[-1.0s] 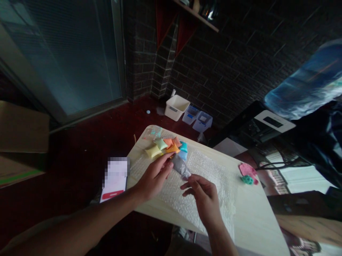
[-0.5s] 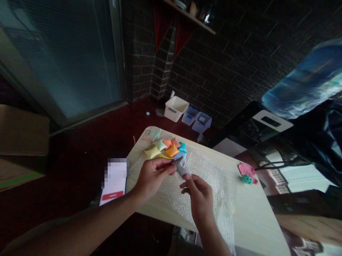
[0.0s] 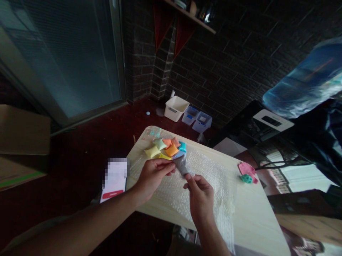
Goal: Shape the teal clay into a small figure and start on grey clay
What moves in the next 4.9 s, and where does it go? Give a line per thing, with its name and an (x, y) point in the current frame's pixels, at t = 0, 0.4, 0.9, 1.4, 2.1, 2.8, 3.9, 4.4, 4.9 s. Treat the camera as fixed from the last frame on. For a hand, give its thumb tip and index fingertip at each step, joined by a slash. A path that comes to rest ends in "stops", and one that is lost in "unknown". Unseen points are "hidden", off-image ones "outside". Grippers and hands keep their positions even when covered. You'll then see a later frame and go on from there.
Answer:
grey clay packet: (183, 166) (177, 167) (179, 178) (178, 178) (175, 174) (176, 178) (183, 175) (186, 175) (186, 173)
left hand: (177, 165)/(176, 164) (170, 163)/(170, 168) (171, 176)/(172, 180) (170, 173)/(174, 178) (181, 181)/(179, 173) (181, 184)/(177, 175) (185, 188)/(178, 189) (180, 186)/(176, 193) (182, 184)/(176, 190)
right hand: (187, 175)/(188, 180) (179, 177)/(180, 183) (184, 177)/(181, 178) (183, 180)/(182, 186) (188, 178)/(187, 184) (182, 188)/(181, 193) (180, 185)/(178, 188) (179, 185)/(178, 189) (181, 182)/(178, 190)

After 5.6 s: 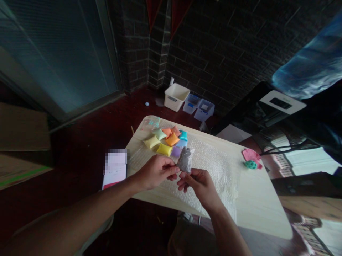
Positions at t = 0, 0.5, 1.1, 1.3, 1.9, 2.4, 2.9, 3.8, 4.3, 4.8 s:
grey clay packet: (185, 160) (183, 158) (182, 161) (180, 166) (177, 169) (175, 169) (176, 168) (175, 166) stops
left hand: (181, 169)/(176, 177) (180, 167)/(176, 176) (185, 175)/(181, 182) (180, 164)/(177, 163) (180, 165)/(177, 162) (180, 168)/(178, 166) (182, 165)/(179, 163) (180, 163)/(178, 161) (179, 161)/(179, 160) (182, 166)/(181, 168)
right hand: (180, 174)/(179, 181) (188, 170)/(187, 172) (183, 168)/(182, 172) (180, 173)/(181, 173) (186, 173)/(185, 171) (185, 179)/(186, 179) (185, 173)/(189, 176) (178, 174)/(179, 181) (181, 170)/(181, 178) (181, 169)/(181, 179)

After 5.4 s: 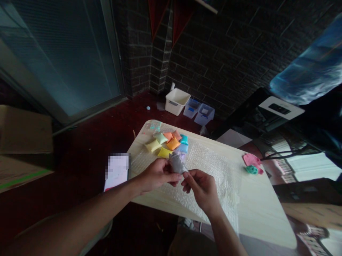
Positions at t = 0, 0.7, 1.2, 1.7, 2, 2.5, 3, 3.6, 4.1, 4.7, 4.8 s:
grey clay packet: (178, 164) (181, 164) (187, 162) (187, 161) (187, 163) (182, 167) (176, 173) (176, 175) (173, 179) (171, 184) (170, 183)
left hand: (184, 178)/(179, 175) (183, 178)/(179, 165) (185, 175)/(179, 164) (187, 175)/(182, 181) (184, 176)/(179, 180) (187, 177)/(184, 173) (180, 179)/(181, 177) (175, 182)/(178, 180) (170, 185)/(172, 184) (172, 199)/(164, 192) (169, 196)/(164, 191)
right hand: (184, 173)/(182, 180) (181, 176)/(181, 182) (186, 174)/(189, 183) (187, 174)/(188, 185) (182, 176)/(182, 181) (179, 178)/(180, 187) (189, 178)/(190, 170) (182, 181)/(183, 176) (176, 188)/(173, 179) (171, 196)/(170, 182) (170, 195)/(168, 180)

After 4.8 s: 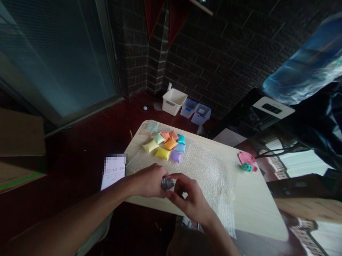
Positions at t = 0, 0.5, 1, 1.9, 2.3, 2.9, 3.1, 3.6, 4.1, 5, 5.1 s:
grey clay packet: (167, 183) (170, 183) (171, 171) (180, 165) (178, 159) (181, 179) (180, 182) (176, 176) (164, 162) (169, 161) (170, 160)
left hand: (167, 196)/(162, 190) (168, 194)/(167, 187) (175, 185)/(171, 174) (179, 166)/(177, 169) (173, 158)/(169, 168) (178, 180)/(170, 187) (175, 177)/(170, 183) (181, 174)/(181, 176) (162, 154)/(166, 152) (168, 155)/(166, 154) (168, 154)/(166, 154)
right hand: (168, 194)/(166, 180) (167, 188)/(166, 178) (171, 177)/(176, 177) (187, 168)/(186, 173) (184, 166)/(182, 169) (184, 170)/(180, 169) (178, 173)/(177, 179) (183, 165)/(176, 169) (172, 178)/(171, 175) (174, 172)/(173, 172) (176, 172)/(174, 170)

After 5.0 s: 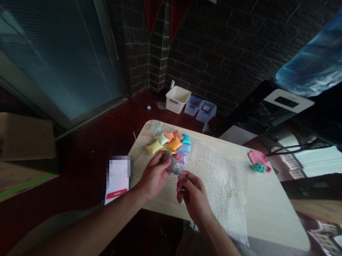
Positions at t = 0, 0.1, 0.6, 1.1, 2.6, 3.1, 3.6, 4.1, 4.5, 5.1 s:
grey clay packet: (174, 164) (174, 163) (173, 180) (170, 182) (170, 187) (170, 183) (170, 189) (167, 185) (171, 187) (179, 179)
left hand: (172, 157)/(170, 157) (173, 157)/(170, 157) (174, 185)/(178, 184) (169, 186)/(169, 186) (174, 196)/(177, 199) (170, 192)/(169, 191) (169, 200)/(168, 199) (163, 191)/(170, 182) (165, 192)/(172, 186) (176, 184)/(179, 173)
right hand: (179, 176)/(178, 176) (181, 176)/(179, 174) (172, 183)/(176, 178) (167, 192)/(164, 188) (171, 188)/(168, 186) (167, 191)/(164, 184) (168, 200)/(163, 189) (164, 195)/(161, 181) (161, 195)/(159, 188) (185, 168)/(175, 169)

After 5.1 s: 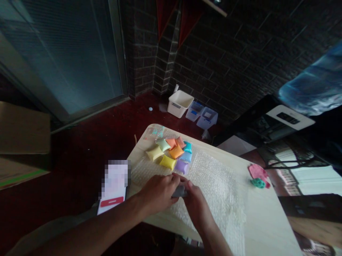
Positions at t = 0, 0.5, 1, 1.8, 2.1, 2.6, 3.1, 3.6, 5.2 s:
grey clay packet: (180, 191) (176, 193) (173, 194) (174, 192) (173, 196) (176, 197) (173, 204) (177, 191) (172, 190)
left hand: (175, 195)/(179, 184) (180, 205)/(182, 197) (173, 205)/(173, 201) (173, 199)/(171, 197) (174, 200)/(175, 196) (176, 206)/(178, 200) (173, 217)/(176, 206) (175, 198)/(177, 193) (173, 208)/(177, 199)
right hand: (188, 180)/(176, 180) (184, 190)/(180, 188) (182, 201)/(177, 192) (177, 202)/(172, 188) (175, 209)/(171, 192) (179, 213)/(173, 194) (169, 220)/(164, 204) (174, 196)/(169, 192) (175, 193)/(171, 186)

